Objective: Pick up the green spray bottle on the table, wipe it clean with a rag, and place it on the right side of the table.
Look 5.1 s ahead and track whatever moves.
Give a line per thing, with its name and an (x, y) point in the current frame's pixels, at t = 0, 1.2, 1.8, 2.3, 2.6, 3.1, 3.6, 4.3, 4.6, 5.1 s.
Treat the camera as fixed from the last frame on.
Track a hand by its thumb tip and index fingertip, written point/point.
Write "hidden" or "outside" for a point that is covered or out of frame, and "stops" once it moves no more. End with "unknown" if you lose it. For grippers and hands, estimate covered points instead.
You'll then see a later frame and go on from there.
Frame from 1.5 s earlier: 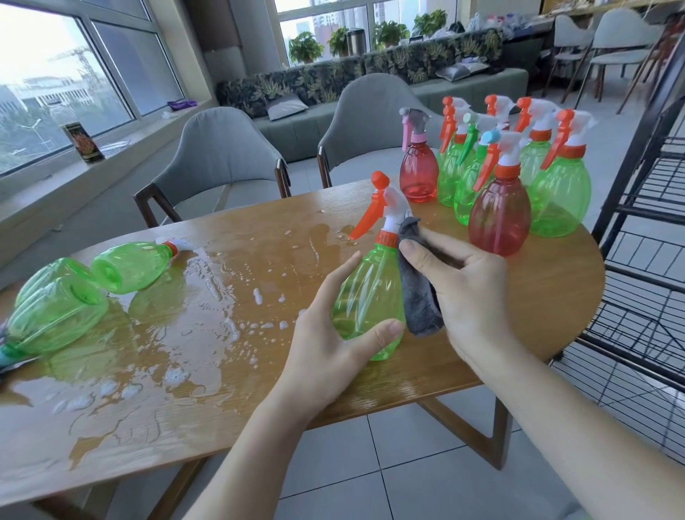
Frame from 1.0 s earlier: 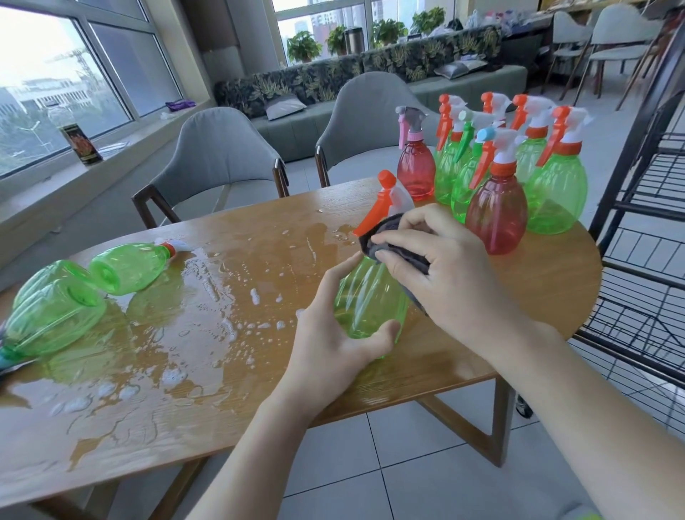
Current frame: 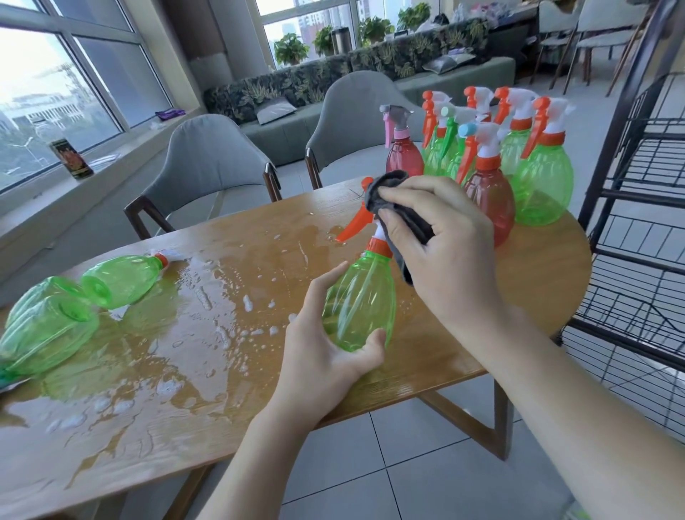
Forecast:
green spray bottle with orange trigger: (363, 294) (354, 297) (359, 285) (400, 207) (406, 199) stops
green spray bottle with blue trigger: (48, 336) (48, 336) (48, 336) (48, 336) (48, 336) (48, 336) (48, 336) (121, 326) (210, 321) (215, 330)
dark gray rag: (399, 219) (409, 255) (437, 278) (453, 287) (463, 287) (356, 324) (188, 413) (251, 373) (326, 346) (343, 347)
left hand: (374, 339)/(350, 272) (375, 338)/(345, 275) (394, 312)/(350, 253) (424, 232)/(380, 196) (430, 220)/(381, 183) (282, 269)/(238, 236) (14, 397)/outside (38, 354)/(15, 332) (193, 299)/(172, 262) (225, 305)/(192, 231)
right hand: (397, 205)/(394, 186) (399, 232)/(393, 220) (431, 243)/(428, 235) (446, 243)/(445, 240) (456, 244)/(454, 241) (335, 279)/(335, 274) (159, 371)/(157, 367) (226, 330)/(226, 325) (306, 299)/(307, 298) (321, 302)/(322, 302)

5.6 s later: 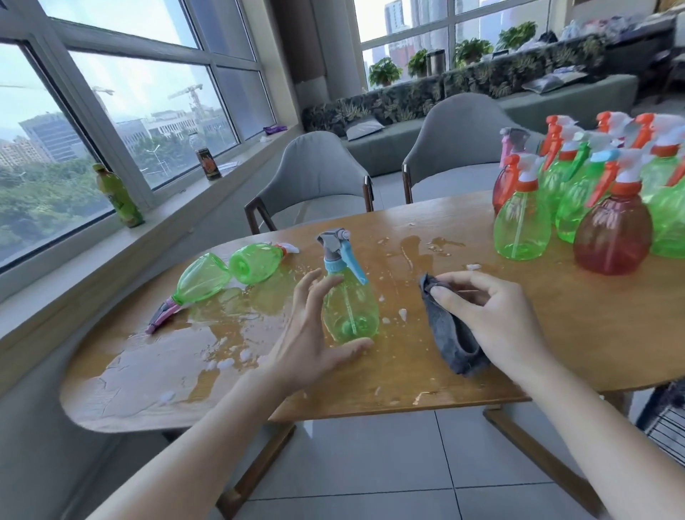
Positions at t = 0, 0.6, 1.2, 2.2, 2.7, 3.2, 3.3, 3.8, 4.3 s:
green spray bottle with blue trigger: (349, 307) (430, 321) (437, 317) (432, 317) (429, 314) (423, 309) (424, 312) (417, 320) (409, 304)
dark gray rag: (451, 328) (482, 319) (497, 328) (483, 325) (472, 335) (444, 350) (445, 335) (464, 328) (440, 358)
left hand: (373, 339)/(345, 275) (444, 362)/(419, 282) (455, 350)/(439, 270) (430, 316)/(429, 273) (420, 303)/(423, 274) (411, 307)/(414, 275) (416, 312)/(415, 278) (423, 314)/(410, 277) (398, 297)/(396, 271)
right hand: (435, 290)/(435, 284) (458, 287)/(455, 269) (481, 314)/(466, 301) (474, 308)/(464, 289) (459, 327)/(447, 311) (443, 351)/(428, 334) (444, 332)/(433, 313) (456, 311)/(450, 292) (430, 353)/(419, 340)

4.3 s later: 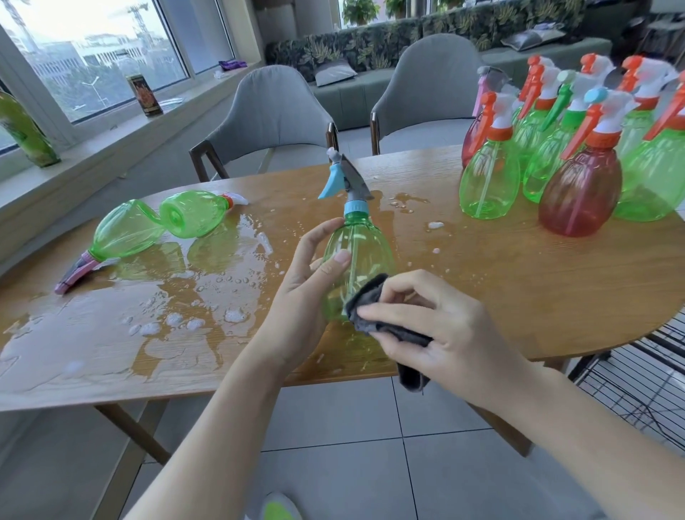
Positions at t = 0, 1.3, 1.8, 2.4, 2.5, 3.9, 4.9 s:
green spray bottle with blue trigger: (360, 264) (358, 265) (367, 284) (362, 282) (360, 267) (360, 264) (358, 282)
dark gray rag: (390, 325) (383, 330) (415, 277) (408, 284) (394, 308) (387, 322) (408, 283)
left hand: (347, 255)/(348, 224) (346, 248)/(349, 226) (361, 268)/(361, 235) (358, 267)/(363, 232) (352, 258)/(359, 228) (354, 254)/(356, 224) (340, 273)/(363, 241)
right hand: (379, 319)/(367, 304) (374, 322)/(362, 309) (409, 249)/(401, 228) (396, 268)/(392, 248) (383, 300)/(377, 280) (379, 313)/(371, 295) (401, 258)/(396, 235)

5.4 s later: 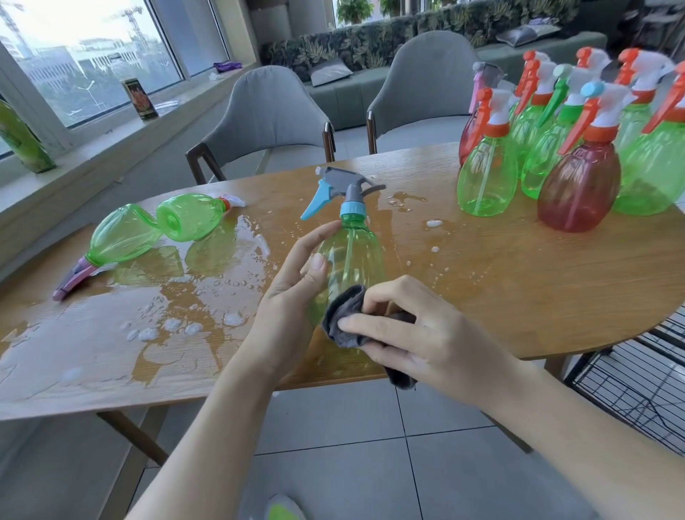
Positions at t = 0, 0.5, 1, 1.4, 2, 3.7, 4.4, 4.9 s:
green spray bottle with blue trigger: (349, 268) (355, 284) (354, 272) (358, 265) (349, 286) (357, 264) (357, 286) (351, 267)
dark gray rag: (363, 325) (401, 279) (396, 293) (379, 302) (396, 289) (380, 320) (407, 278) (387, 312)
left hand: (328, 255)/(344, 230) (337, 261)/(355, 233) (355, 263)/(351, 229) (349, 272)/(354, 233) (335, 279)/(355, 243) (339, 258)/(352, 232) (348, 284)/(354, 241) (344, 262)/(345, 227)
right hand: (366, 320)/(351, 304) (398, 256)/(396, 235) (385, 277)/(382, 257) (380, 296)/(371, 277) (390, 271)/(385, 251) (374, 315)/(365, 296) (402, 253)/(399, 232) (378, 297)/(376, 276)

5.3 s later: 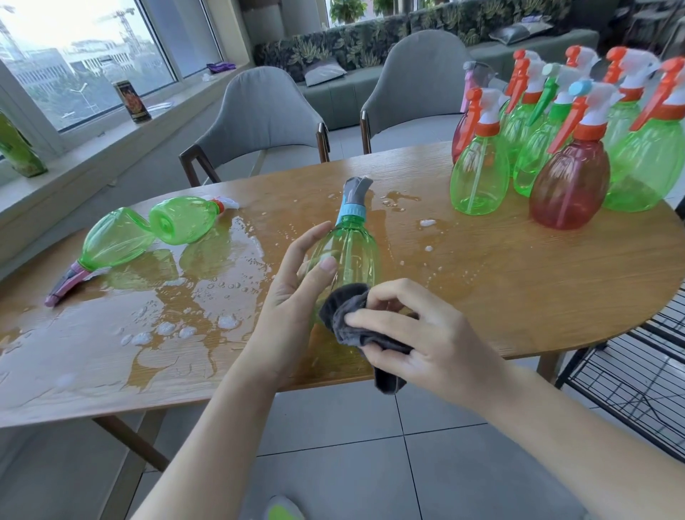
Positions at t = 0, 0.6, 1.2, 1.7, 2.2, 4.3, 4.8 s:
green spray bottle with blue trigger: (346, 266) (347, 284) (345, 263) (350, 269) (355, 276) hidden (339, 279)
dark gray rag: (364, 329) (399, 277) (378, 310) (388, 295) (397, 280) hidden (384, 285)
left hand: (334, 259)/(338, 225) (335, 280)/(346, 239) (335, 263)/(340, 228) unknown
right hand: (369, 320)/(358, 308) (394, 253)/(389, 232) (373, 304)/(367, 284) unknown

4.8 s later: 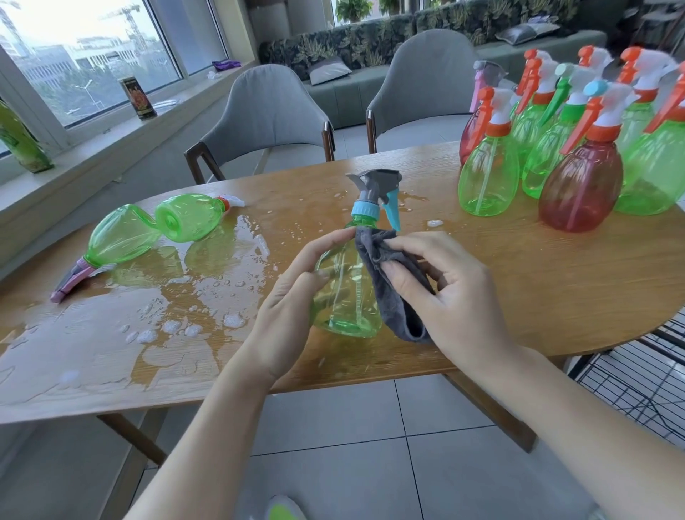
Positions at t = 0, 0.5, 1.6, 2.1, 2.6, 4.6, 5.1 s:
green spray bottle with blue trigger: (347, 280) (354, 264) (345, 263) (349, 287) (344, 279) hidden hidden
dark gray rag: (394, 286) (370, 329) (368, 325) (401, 276) (392, 289) hidden hidden
left hand: (325, 280)/(350, 241) (351, 255)/(353, 228) (338, 262)/(333, 230) (341, 286)/(344, 245) (347, 276)/(346, 233) unknown
right hand: (394, 263)/(389, 242) (371, 325)/(368, 310) (369, 320)/(363, 301) (395, 251)/(392, 234) (385, 269)/(388, 249) unknown

